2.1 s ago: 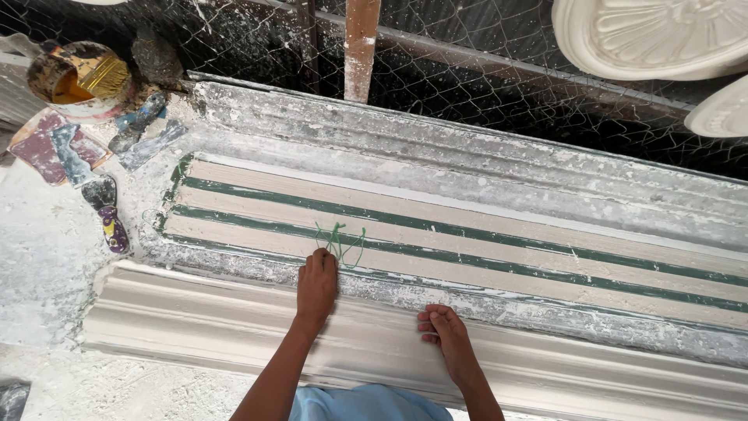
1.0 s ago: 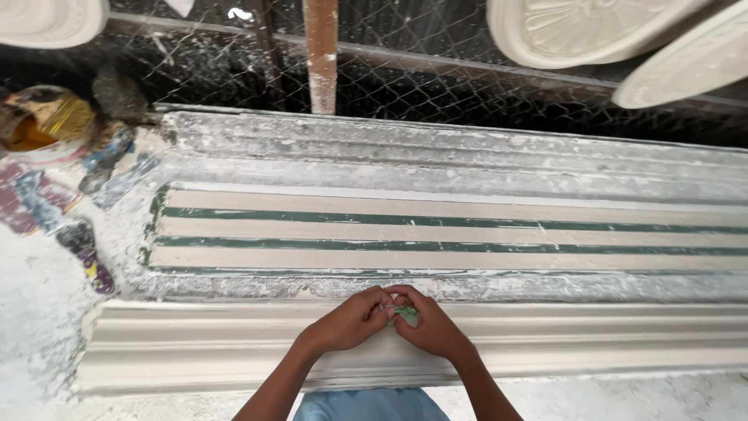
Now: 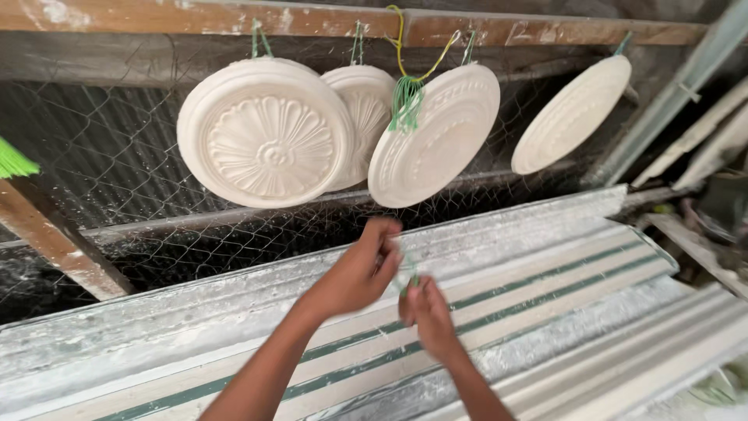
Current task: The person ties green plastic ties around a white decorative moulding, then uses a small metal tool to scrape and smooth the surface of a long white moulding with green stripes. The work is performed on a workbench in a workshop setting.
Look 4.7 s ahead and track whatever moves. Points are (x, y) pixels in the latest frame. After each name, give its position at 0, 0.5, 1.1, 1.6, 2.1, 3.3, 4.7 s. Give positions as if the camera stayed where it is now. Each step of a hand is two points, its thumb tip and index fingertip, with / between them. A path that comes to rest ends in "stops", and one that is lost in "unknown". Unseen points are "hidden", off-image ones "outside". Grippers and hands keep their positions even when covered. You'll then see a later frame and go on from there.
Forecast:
bunch of green plastic ties: (408, 271) (444, 50) (391, 107) hidden hidden hidden hidden
left hand: (398, 258)/(395, 236) (448, 13)/(443, 3) (381, 95)/(376, 85) outside outside outside outside
right hand: (415, 287)/(407, 293) (431, 72)/(429, 81) (395, 131)/(385, 137) (338, 405)/(339, 414) outside outside outside

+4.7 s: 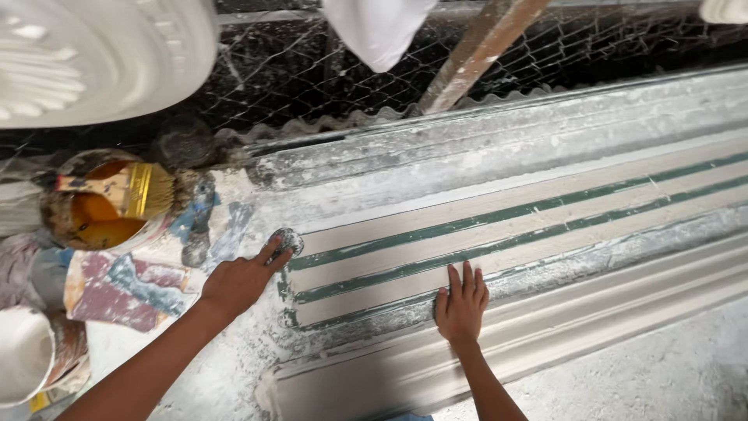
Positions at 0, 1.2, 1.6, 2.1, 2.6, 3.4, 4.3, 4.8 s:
metal scraper with purple and yellow handle: (276, 250) (272, 241) (285, 234) (305, 230) (277, 240) (307, 230) (331, 227) (342, 220)
left hand: (248, 277)/(284, 252) (246, 264)/(292, 241) (252, 254)/(294, 239) (272, 247)/(315, 235) (252, 249)/(295, 243) (279, 240)/(323, 239) (301, 236)/(339, 236) (309, 230)/(343, 231)

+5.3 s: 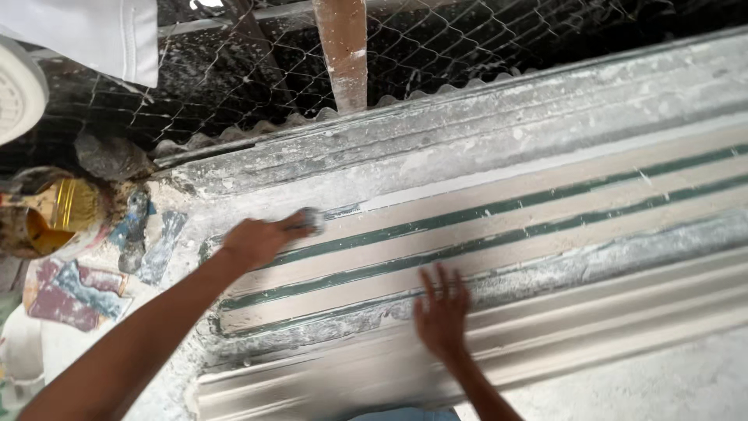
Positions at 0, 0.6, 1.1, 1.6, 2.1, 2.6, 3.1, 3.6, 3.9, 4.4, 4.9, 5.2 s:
metal scraper with purple and yellow handle: (297, 225) (392, 207) (369, 200) (400, 195) (389, 204) (407, 205) (390, 205) (415, 198) (457, 177) (468, 184) (498, 174) (446, 192)
left hand: (282, 237)/(321, 233) (367, 221)/(395, 214) (350, 212)/(381, 208) (383, 205)/(410, 202) (371, 217)/(402, 215) (394, 220)/(420, 217) (375, 218)/(403, 213) (406, 209)/(429, 207) (439, 187)/(461, 186) (456, 197)/(481, 191) (486, 187)/(507, 183) (435, 205)/(461, 200)
right hand: (418, 297)/(428, 270) (501, 239)/(508, 216) (504, 239)/(511, 216) (507, 237)/(514, 213) (507, 239)/(514, 216) (505, 241)/(512, 218) (503, 240)/(510, 218) (498, 238)/(505, 216) (485, 238)/(495, 214) (588, 195)/(599, 172) (597, 195)/(605, 175) (594, 198)/(604, 177)

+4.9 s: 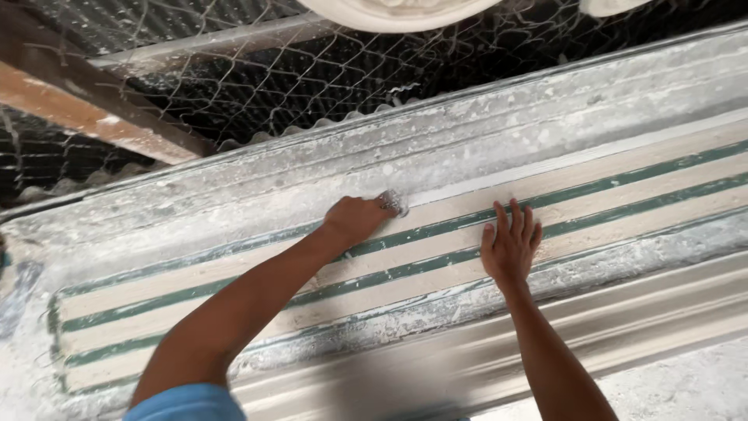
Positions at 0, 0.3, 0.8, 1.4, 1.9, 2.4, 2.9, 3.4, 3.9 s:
metal scraper with purple and yellow handle: (385, 206) (329, 227) (367, 213) (426, 194) (424, 197) (437, 200) (446, 189) (436, 191) (434, 200)
left hand: (372, 219)/(396, 214) (315, 241)/(346, 233) (356, 231)/(381, 221) (423, 207)/(429, 199) (420, 211)/(430, 204) (427, 214)/(450, 206) (431, 203)/(451, 201) (417, 201)/(448, 198) (413, 213)/(446, 209)
right hand: (489, 225)/(499, 203) (487, 227)/(500, 204) (488, 229)/(499, 208) (489, 229)/(499, 208) (489, 230)/(498, 208) (488, 231)/(497, 209) (471, 236)/(487, 213) (605, 197)/(615, 179) (604, 197)/(614, 177)

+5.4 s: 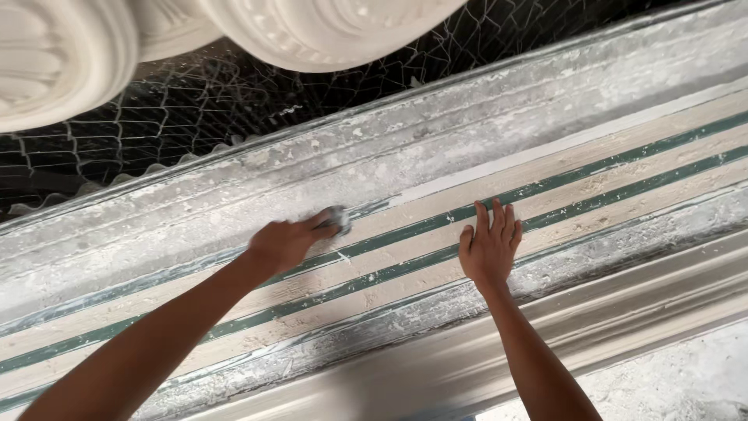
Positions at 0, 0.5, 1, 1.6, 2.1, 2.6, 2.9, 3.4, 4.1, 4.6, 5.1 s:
metal scraper with purple and yellow handle: (325, 223) (366, 206) (333, 229) (397, 202) (405, 198) (365, 208) (427, 187) (376, 208) (463, 177) stops
left hand: (300, 238)/(341, 227) (345, 218)/(385, 211) (317, 244)/(353, 230) (381, 214)/(417, 205) (385, 211)/(419, 204) (349, 220)/(383, 213) (404, 199)/(441, 197) (355, 224)/(388, 214) (453, 188)/(484, 177) (442, 199)/(475, 187) (440, 192)/(481, 184)
right hand: (469, 226)/(479, 203) (463, 233)/(470, 209) (544, 202)/(551, 179) (548, 200)/(556, 178) (549, 200)/(556, 178) (547, 202)/(554, 181) (551, 203)/(557, 180) (550, 203)/(557, 180) (549, 201)/(554, 181) (544, 203)/(551, 181) (523, 212)/(531, 186)

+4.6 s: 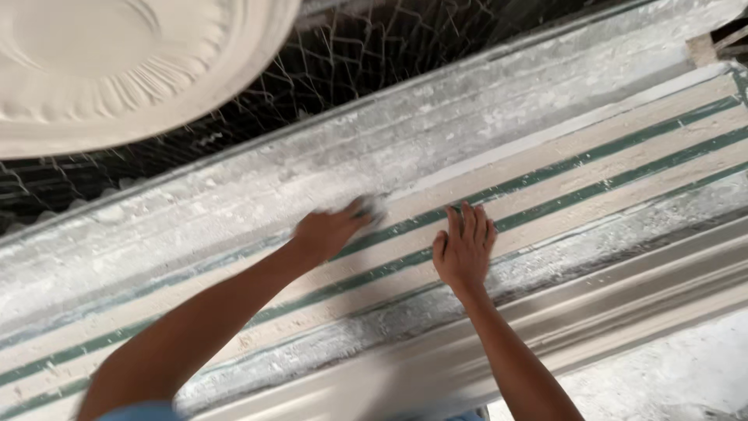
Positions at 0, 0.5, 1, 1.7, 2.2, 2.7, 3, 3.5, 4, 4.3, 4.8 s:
metal scraper with purple and yellow handle: (362, 213) (360, 208) (375, 201) (440, 164) (437, 163) (458, 155) (416, 188) (443, 177) (452, 169) (476, 159) (486, 162)
left hand: (343, 228)/(377, 215) (340, 221)/(385, 210) (357, 211)/(397, 200) (417, 179)/(450, 166) (417, 180)/(446, 165) (446, 167)/(472, 157) (400, 200)/(431, 192) (428, 192)/(462, 183) (438, 188)/(460, 176) (465, 171)/(481, 165) (472, 176)/(496, 170)
right hand: (443, 230)/(451, 206) (424, 238)/(433, 211) (549, 184)/(554, 160) (558, 182)/(565, 157) (556, 182)/(563, 156) (557, 182)/(564, 158) (553, 186)/(563, 161) (556, 190)/(563, 165) (556, 189)/(562, 164) (557, 187)/(562, 162) (545, 191)/(549, 167)

